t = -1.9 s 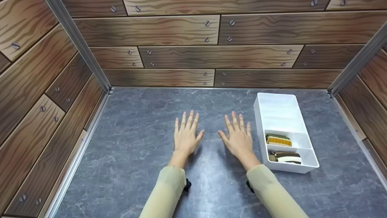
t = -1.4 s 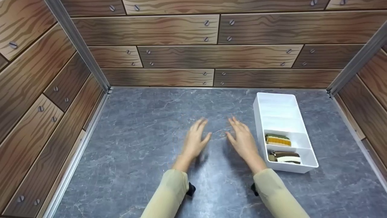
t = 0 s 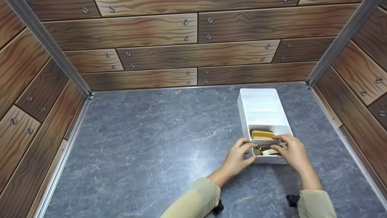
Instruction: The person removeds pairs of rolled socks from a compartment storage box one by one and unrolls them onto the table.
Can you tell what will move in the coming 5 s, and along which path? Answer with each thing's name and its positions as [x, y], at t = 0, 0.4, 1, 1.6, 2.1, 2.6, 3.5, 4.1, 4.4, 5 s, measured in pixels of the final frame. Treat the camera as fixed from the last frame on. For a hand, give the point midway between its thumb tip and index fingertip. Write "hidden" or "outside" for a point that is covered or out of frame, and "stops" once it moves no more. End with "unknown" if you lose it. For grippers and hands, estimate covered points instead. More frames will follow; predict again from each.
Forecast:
right hand: [275, 144] [279, 150] [279, 155] [277, 154] [276, 153] [275, 153] [274, 151] [273, 151] [274, 150] [276, 149]

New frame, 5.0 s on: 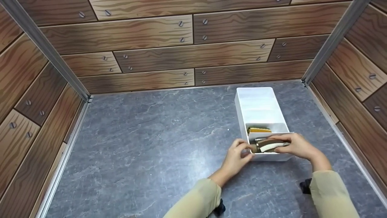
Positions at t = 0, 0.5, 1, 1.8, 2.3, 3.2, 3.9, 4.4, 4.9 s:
pair of brown and white striped socks: [268, 145] [269, 145] [272, 143] [223, 136] [209, 147] stops
left hand: [257, 153] [257, 153] [256, 147] [221, 137] [210, 146] [211, 148] [208, 150] stops
right hand: [273, 146] [275, 145] [279, 142] [232, 137] [217, 148] [217, 149] [216, 147] [216, 145] [222, 146]

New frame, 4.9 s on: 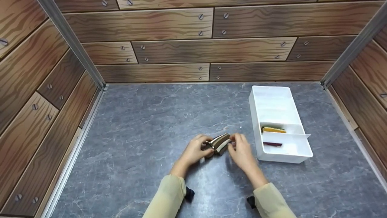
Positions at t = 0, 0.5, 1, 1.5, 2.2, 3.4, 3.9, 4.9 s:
pair of brown and white striped socks: [219, 145] [218, 145] [219, 145] [218, 144] [216, 143] [214, 145] [214, 138] [214, 135]
left hand: [219, 147] [219, 149] [219, 148] [222, 134] [218, 136] [215, 140] [213, 140] [219, 152]
right hand: [234, 143] [228, 142] [227, 140] [223, 147] [226, 147] [224, 146] [224, 139] [225, 138]

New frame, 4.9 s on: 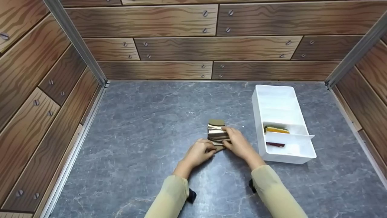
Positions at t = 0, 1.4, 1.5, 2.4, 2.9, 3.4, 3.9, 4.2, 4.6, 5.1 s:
pair of brown and white striped socks: [216, 134] [216, 140] [216, 141] [218, 151] [219, 151] [218, 149] stops
left hand: [221, 152] [215, 141] [215, 141] [215, 150] [216, 148] [221, 159] [220, 162] [220, 161] [227, 152] [229, 160]
right hand: [227, 137] [230, 132] [230, 132] [231, 137] [231, 134] [229, 139] [228, 129] [228, 128] [229, 133] [228, 129]

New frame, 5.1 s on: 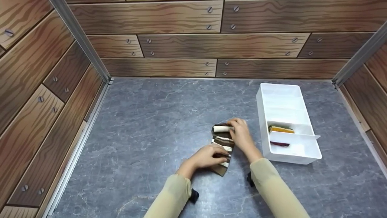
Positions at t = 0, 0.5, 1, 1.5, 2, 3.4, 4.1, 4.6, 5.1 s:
pair of brown and white striped socks: [223, 146] [222, 150] [223, 149] [223, 149] [223, 153] [223, 152] [223, 153] [223, 154] [220, 153]
left hand: [232, 159] [231, 166] [233, 154] [233, 164] [233, 169] [235, 170] [236, 173] [237, 182] [224, 172]
right hand: [232, 128] [230, 127] [230, 131] [231, 126] [231, 126] [226, 127] [225, 127] [227, 135] [232, 134]

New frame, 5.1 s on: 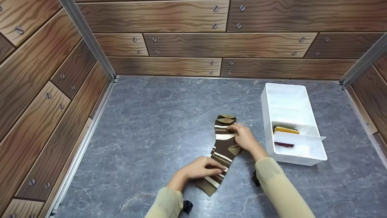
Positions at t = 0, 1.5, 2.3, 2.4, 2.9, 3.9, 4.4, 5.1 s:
pair of brown and white striped socks: [224, 152] [217, 150] [224, 153] [224, 153] [224, 153] [232, 148] stops
left hand: [228, 171] [215, 136] [237, 136] [237, 135] [228, 139] [228, 141] [230, 141] [233, 130]
right hand: [236, 133] [238, 167] [227, 174] [228, 174] [230, 172] [246, 163] [248, 164] [244, 156]

